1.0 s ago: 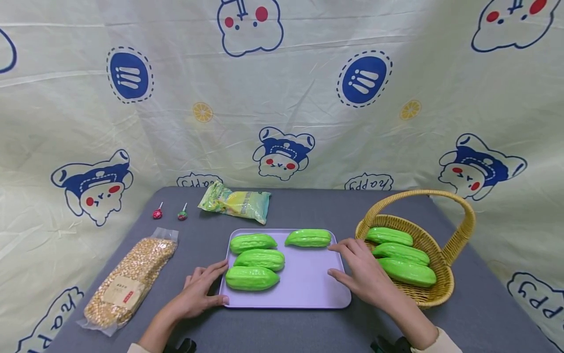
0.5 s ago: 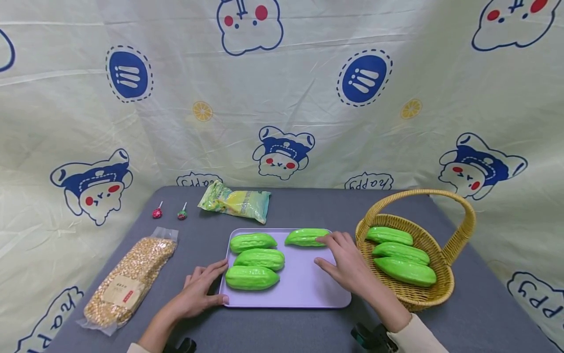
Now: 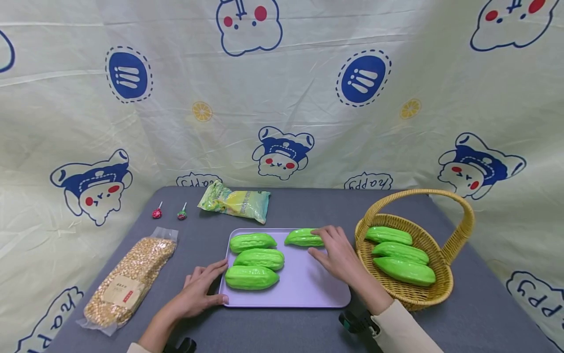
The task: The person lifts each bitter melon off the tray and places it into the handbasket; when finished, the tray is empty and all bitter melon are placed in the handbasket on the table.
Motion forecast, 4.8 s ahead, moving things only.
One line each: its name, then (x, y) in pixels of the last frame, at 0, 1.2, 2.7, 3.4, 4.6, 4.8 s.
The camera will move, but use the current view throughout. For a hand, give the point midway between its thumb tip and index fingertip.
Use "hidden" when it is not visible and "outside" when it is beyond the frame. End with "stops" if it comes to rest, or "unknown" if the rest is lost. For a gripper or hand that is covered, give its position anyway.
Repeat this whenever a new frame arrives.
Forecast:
right hand: (319, 240) (318, 226) (319, 236) (318, 233) (316, 245) (316, 245)

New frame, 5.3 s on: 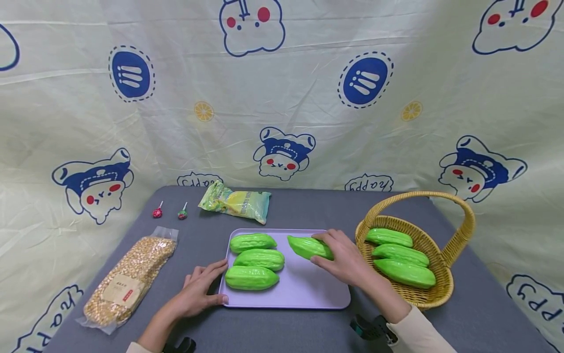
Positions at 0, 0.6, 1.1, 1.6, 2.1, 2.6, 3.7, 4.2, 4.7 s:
green bitter melon: (311, 248) (333, 253) (360, 260) (383, 265) (391, 274) (392, 280) (393, 284) stops
right hand: (321, 246) (343, 251) (370, 258) (391, 263) (400, 274) (402, 280) (400, 283) stops

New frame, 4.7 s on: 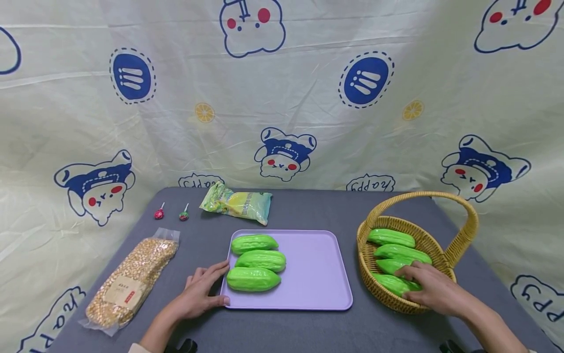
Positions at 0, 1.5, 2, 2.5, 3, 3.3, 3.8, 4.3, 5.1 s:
green bitter melon: (253, 279) (253, 279) (253, 279) (253, 279) (253, 279) (253, 279) (251, 280) (254, 284) (265, 287)
right hand: (403, 286) (355, 270) (325, 277) (302, 281) (281, 277) (271, 276) (263, 276) (266, 281) (281, 285)

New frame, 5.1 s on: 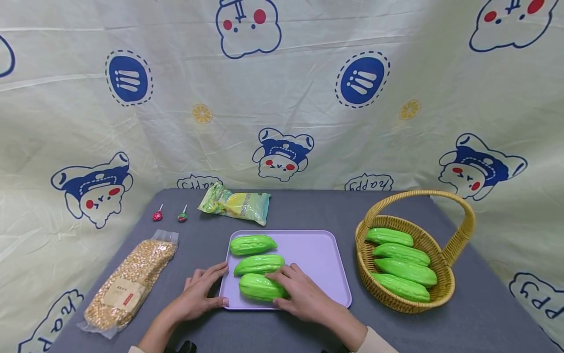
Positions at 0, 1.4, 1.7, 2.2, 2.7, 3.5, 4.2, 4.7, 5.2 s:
green bitter melon: (264, 287) (330, 272) (347, 270) (374, 268) (392, 260) (390, 249) (383, 245) (377, 250) (374, 251)
right hand: (280, 285) (344, 274) (361, 272) (387, 270) (405, 264) (402, 253) (393, 247) (385, 247) (382, 250)

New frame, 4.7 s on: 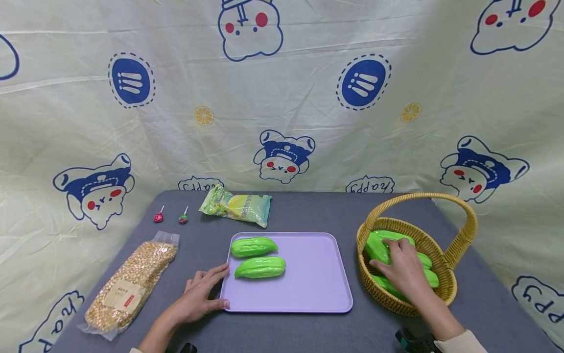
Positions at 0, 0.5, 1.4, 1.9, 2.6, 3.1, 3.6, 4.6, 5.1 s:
right hand: (386, 249) (384, 252) (382, 255) (381, 255) (374, 255) (348, 260) (320, 267) (285, 266) (281, 264)

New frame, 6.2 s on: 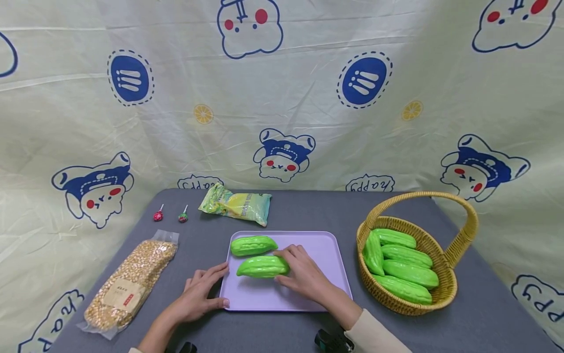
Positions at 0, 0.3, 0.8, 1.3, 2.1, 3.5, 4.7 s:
green bitter melon: (263, 267) (274, 267) (304, 262) (336, 259) (385, 251) (402, 235) (401, 238)
right hand: (284, 264) (295, 264) (326, 261) (358, 259) (406, 254) (421, 235) (423, 237)

